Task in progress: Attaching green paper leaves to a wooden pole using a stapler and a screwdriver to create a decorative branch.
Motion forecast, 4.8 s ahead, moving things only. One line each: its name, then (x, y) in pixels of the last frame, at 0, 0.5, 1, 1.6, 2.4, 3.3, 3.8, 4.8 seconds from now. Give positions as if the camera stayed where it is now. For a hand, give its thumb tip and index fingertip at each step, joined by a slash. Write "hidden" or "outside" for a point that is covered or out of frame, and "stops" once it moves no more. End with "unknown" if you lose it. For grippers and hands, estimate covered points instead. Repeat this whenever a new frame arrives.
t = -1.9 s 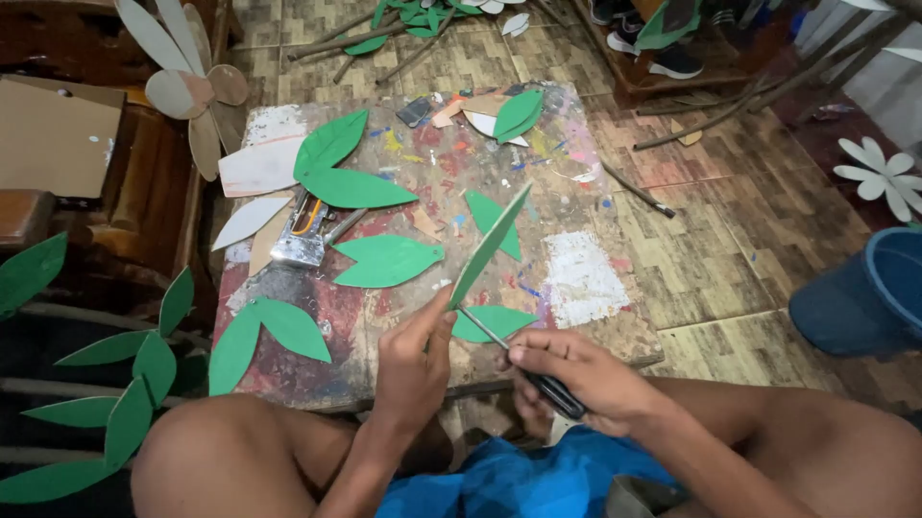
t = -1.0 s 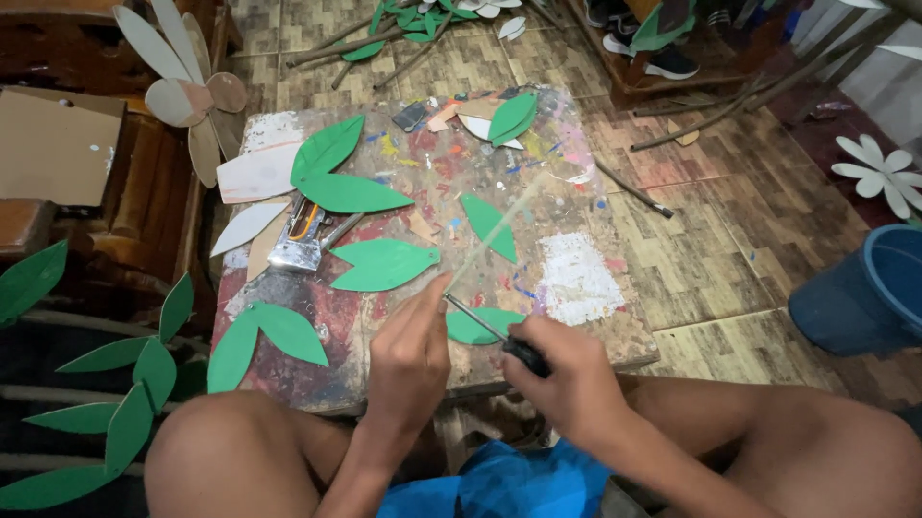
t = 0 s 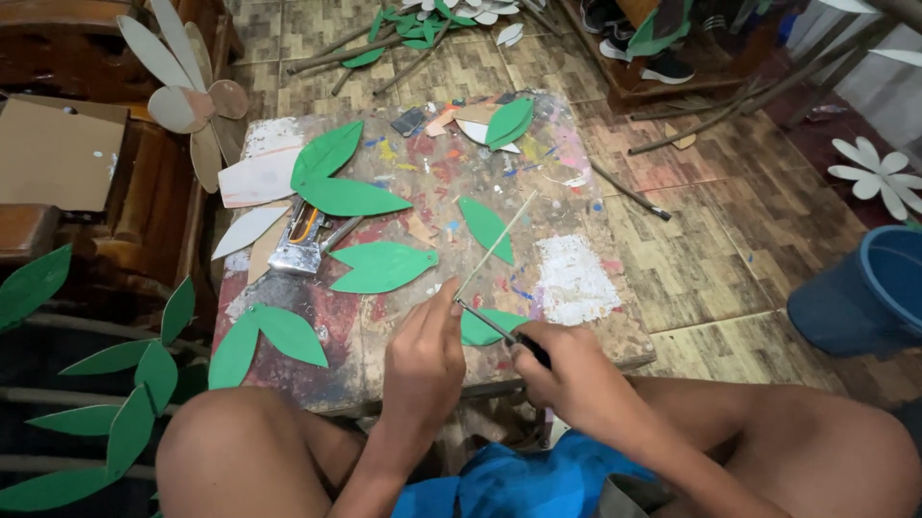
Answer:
black-handled screwdriver: (514, 340) (516, 338) (521, 336) (528, 342) (588, 314) (572, 316) (572, 320) hidden
joined pair of green paper leaves: (487, 255) (481, 253) (477, 252) (456, 260) (524, 309) (452, 333) (311, 330) (313, 323)
single green paper leaf: (493, 327) (493, 327) (493, 327) (493, 327) (493, 327) (493, 327) (493, 327) (386, 317)
left hand: (457, 312)/(458, 280) (454, 310)/(453, 281) (455, 312)/(449, 281) (460, 307)/(467, 337) (484, 337)/(499, 317) (388, 301)/(366, 282) (259, 327)/(221, 305) (415, 365)/(411, 364)
right hand: (512, 347)/(522, 370) (514, 344)/(509, 329) (512, 345)/(517, 324) (517, 345)/(520, 331) (553, 284)/(551, 294) (545, 308)/(557, 291) (569, 341)/(570, 312) (479, 238)/(504, 211)

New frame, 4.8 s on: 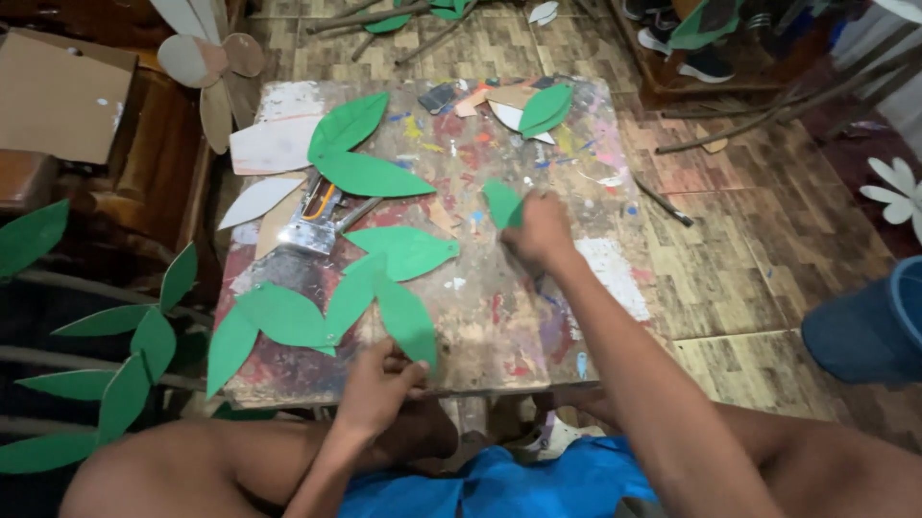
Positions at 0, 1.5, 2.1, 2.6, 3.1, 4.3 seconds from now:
single green paper leaf: (406, 319) (429, 312) (428, 313) (426, 316) (442, 339) (435, 364)
single green paper leaf: (504, 206) hidden hidden hidden outside (508, 358)
left hand: (426, 365)/(421, 363) (414, 348)/(404, 348) (409, 348)/(400, 352) (411, 348)/(402, 355) (446, 377)/(430, 380) (467, 390)/(475, 400)

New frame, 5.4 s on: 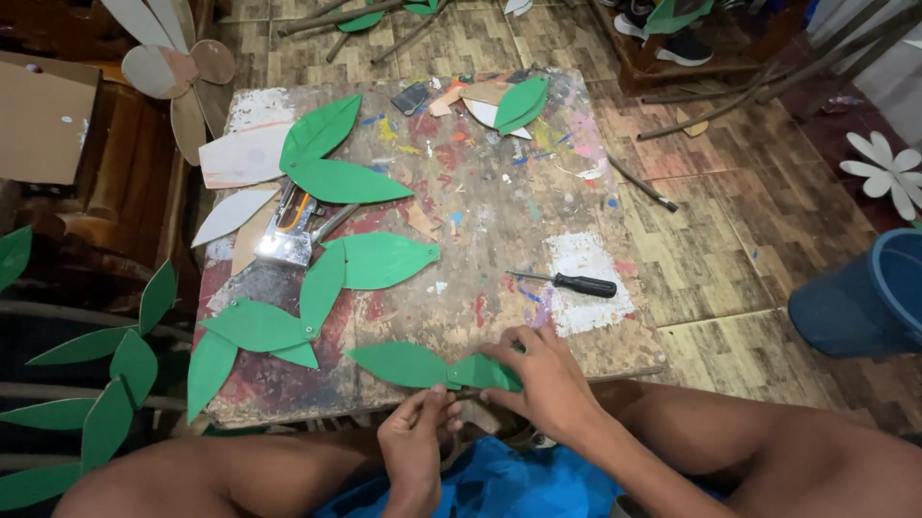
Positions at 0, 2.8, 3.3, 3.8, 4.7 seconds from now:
right hand: (484, 394)/(480, 349) (575, 265)/(595, 259) (571, 257)/(599, 245) (622, 233)/(612, 229) (653, 241)/(668, 240)

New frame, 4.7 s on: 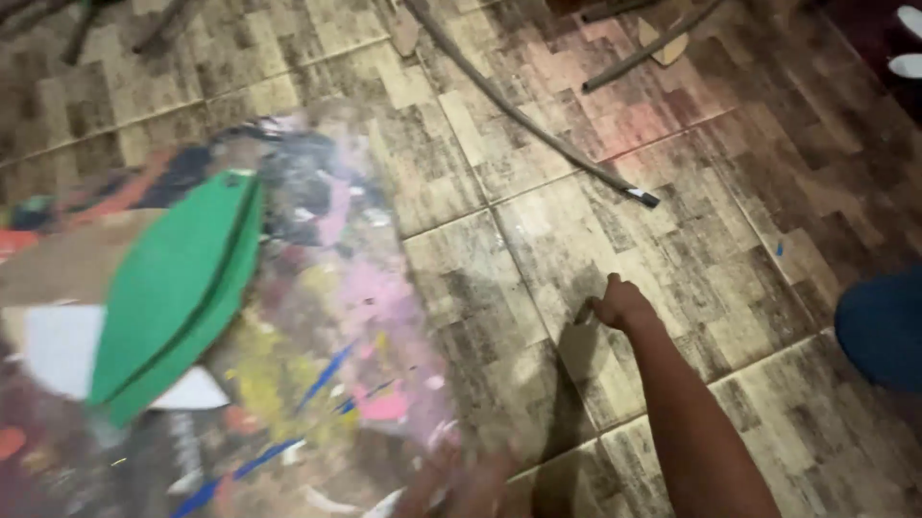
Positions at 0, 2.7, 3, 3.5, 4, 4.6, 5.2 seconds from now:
wooden stick with taped end: (511, 112) (659, 296) (765, 183) (813, 317) (710, 186) (810, 279) (829, 389)
pair of curved wooden sticks: (655, 36) (655, 36) (655, 36) (693, 109) (656, 62) (687, 89) (708, 69)
left hand: (482, 485)/(483, 480) outside outside outside outside outside outside
right hand: (583, 301)/(608, 283) (628, 395)/(638, 358) (731, 290)/(732, 250) (760, 355)/(742, 316) (699, 288)/(693, 255) (761, 333)/(746, 293) (768, 452)/(738, 395)

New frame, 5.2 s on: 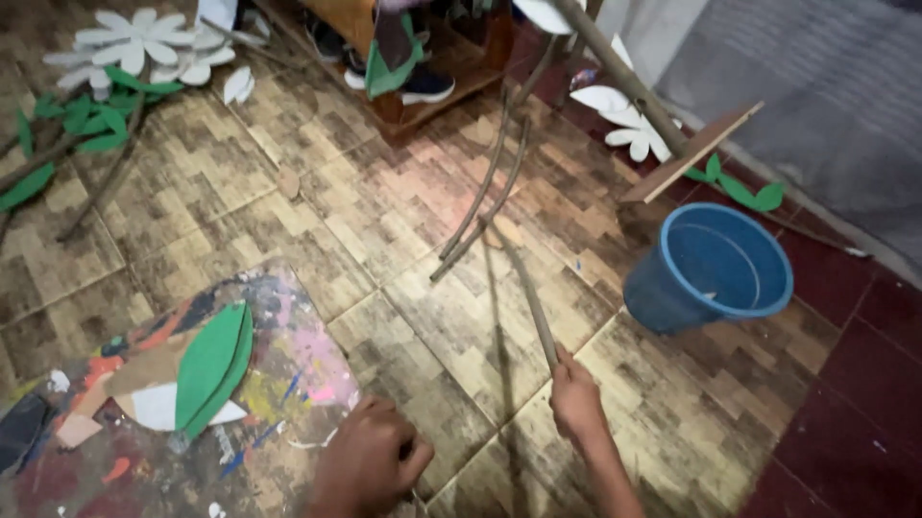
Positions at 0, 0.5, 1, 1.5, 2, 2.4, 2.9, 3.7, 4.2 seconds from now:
wooden stick with taped end: (533, 302) (535, 232) (600, 299) (538, 227) (504, 313) (458, 240) (622, 329) (673, 383) (173, 460)
pair of curved wooden sticks: (496, 180) (493, 192) (537, 217) (516, 234) (430, 271) (401, 268) (458, 321) (536, 446) (536, 446)
left hand: (424, 443)/(400, 458) (423, 443)/(400, 456) (427, 447)/(403, 461) (423, 440)/(400, 457) (425, 444)/(400, 462) (427, 441)/(408, 455) (432, 444)/(412, 457) (447, 414)/(442, 438) (255, 468)/(263, 458)
right hand: (562, 356)/(554, 337) (565, 285)/(571, 280) (621, 341)/(607, 359) (558, 277)/(560, 261) (558, 385)/(543, 355) (516, 284)/(501, 264) (719, 402)/(695, 364) outside/(872, 475) (587, 373)/(585, 364)

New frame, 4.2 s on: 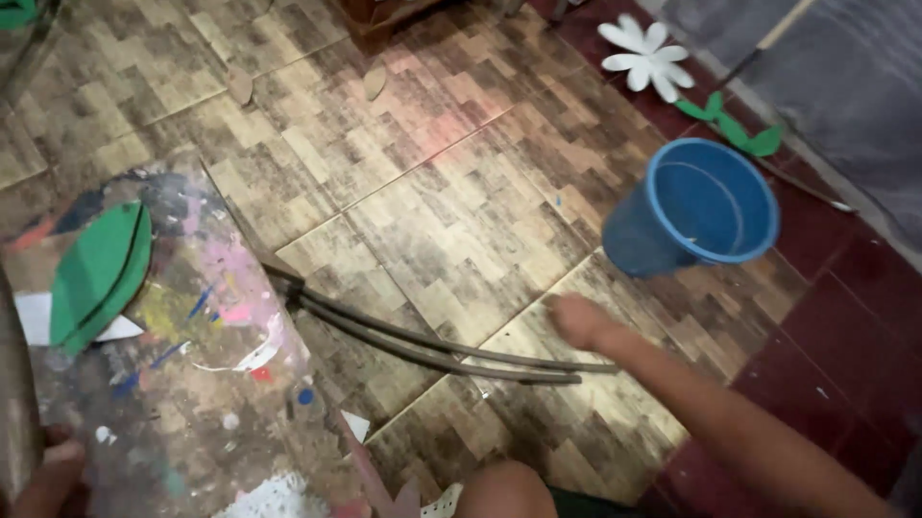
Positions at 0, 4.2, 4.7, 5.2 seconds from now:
wooden stick with taped end: (14, 381) outside hidden hidden
left hand: (132, 395)/(147, 384) outside outside outside

